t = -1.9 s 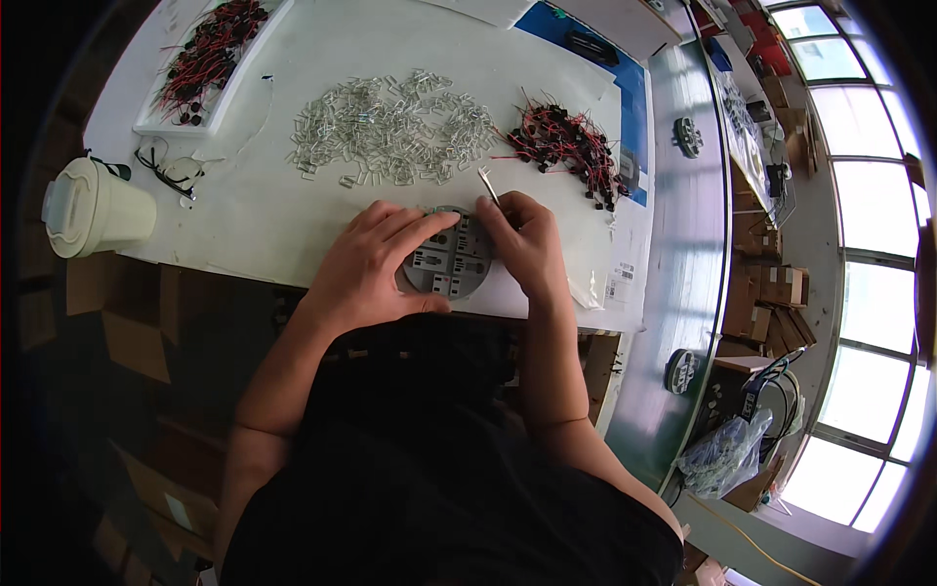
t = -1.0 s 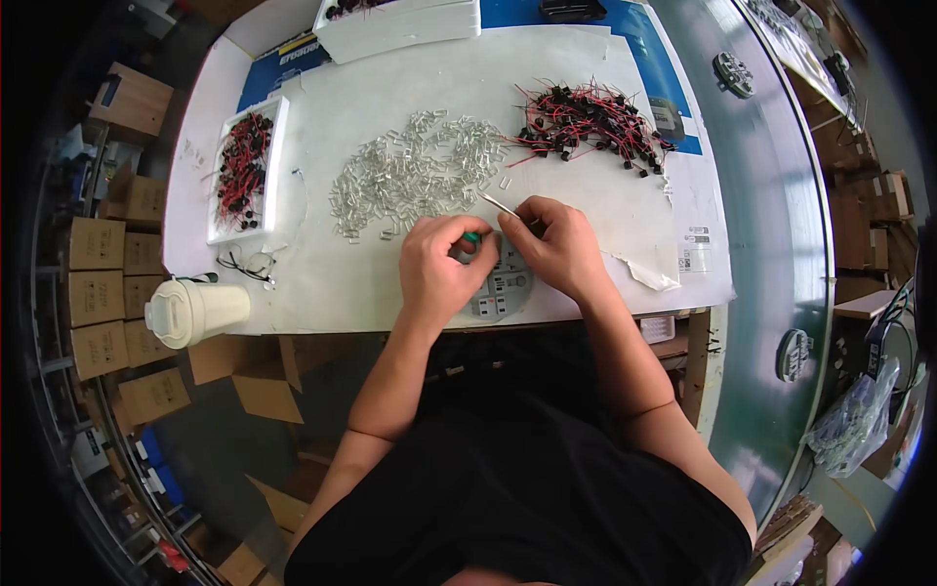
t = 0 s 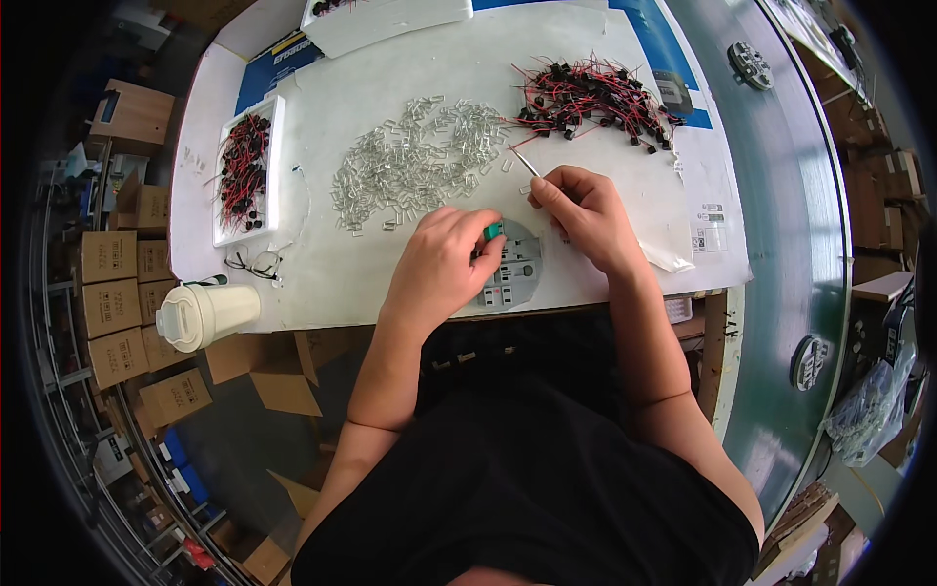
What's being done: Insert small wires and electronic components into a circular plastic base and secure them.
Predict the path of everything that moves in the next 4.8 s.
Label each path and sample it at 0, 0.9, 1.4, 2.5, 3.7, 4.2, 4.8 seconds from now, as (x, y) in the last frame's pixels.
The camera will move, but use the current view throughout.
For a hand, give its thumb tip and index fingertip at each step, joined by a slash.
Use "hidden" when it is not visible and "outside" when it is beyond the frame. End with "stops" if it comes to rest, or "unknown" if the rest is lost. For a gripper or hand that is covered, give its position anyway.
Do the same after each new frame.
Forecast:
thin metal hand tool: (534, 171) (662, 138) (591, 207) (569, 266) (577, 252) (530, 256) (573, 259)
black component with red wires: hidden (654, 143) (561, 230) (530, 270) (533, 268) (527, 263) (525, 286)
left hand: (495, 242)/(495, 219) (534, 305)/(505, 211) (537, 258)/(528, 210) (504, 275)/(500, 277) (511, 275)/(506, 274) (507, 272)/(495, 264) (515, 295)/(507, 282)
right hand: (532, 183)/(534, 202) (650, 153)/(656, 143) (575, 221)/(561, 224) (536, 279)/(535, 259) (536, 280)/(534, 258) (541, 267)/(537, 249) (525, 293)/(523, 277)

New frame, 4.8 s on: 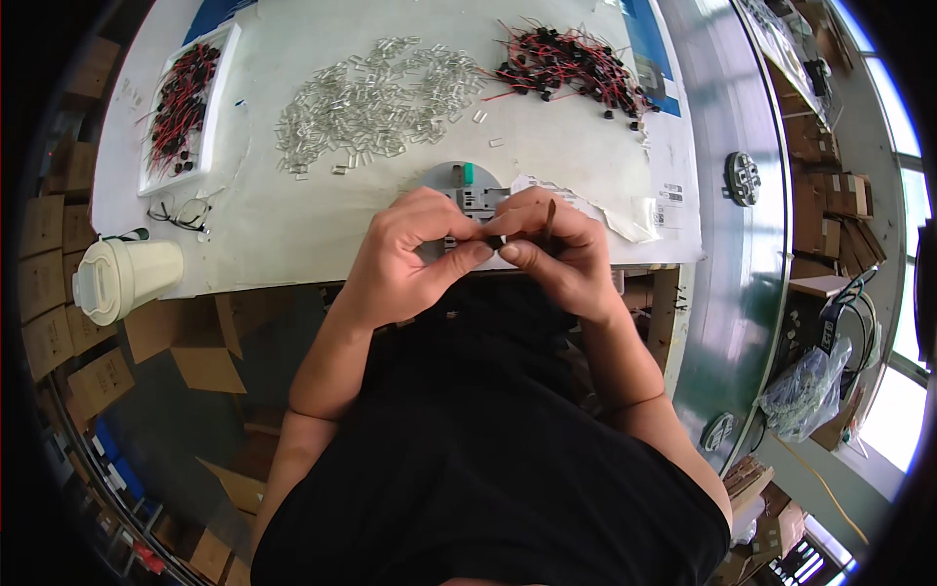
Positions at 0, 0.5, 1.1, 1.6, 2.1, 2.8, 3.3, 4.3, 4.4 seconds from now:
round grey plastic base: (461, 207) (464, 207) (468, 212) (477, 209) (463, 215) (463, 216) (466, 215) (442, 207) (442, 218)
thin metal hand tool: (550, 217) (512, 212) (499, 216) (587, 189) (534, 195) hidden hidden (555, 176) (552, 179)
small green component: (468, 174) (471, 172) (469, 172) (479, 167) (468, 173) (466, 177) (472, 177) (476, 229) (471, 242)
black component with red wires: (495, 242) (492, 219) (494, 216) (502, 214) (496, 217) (488, 222) (494, 225) hidden hidden
round grey plastic base: (741, 179) (741, 179) (741, 179) (741, 179) (741, 179) (739, 162) outside (514, 5) (514, 5)
left hand: (482, 251)/(474, 236) (467, 222)/(456, 216) (484, 242)/(465, 178) (490, 245)/(468, 160) (478, 247)/(466, 163) (463, 261)/(448, 154) (468, 266)/(464, 151) (447, 258)/(421, 156) (436, 269)/(408, 164)
right hand: (495, 249)/(494, 231) (509, 227)/(507, 210) (515, 239)/(501, 224) (580, 158)/(522, 182) (538, 174)/(510, 204) (718, 189)/(723, 186) outside/(565, 5) (554, 154)/(520, 171) (551, 154)/(518, 175)

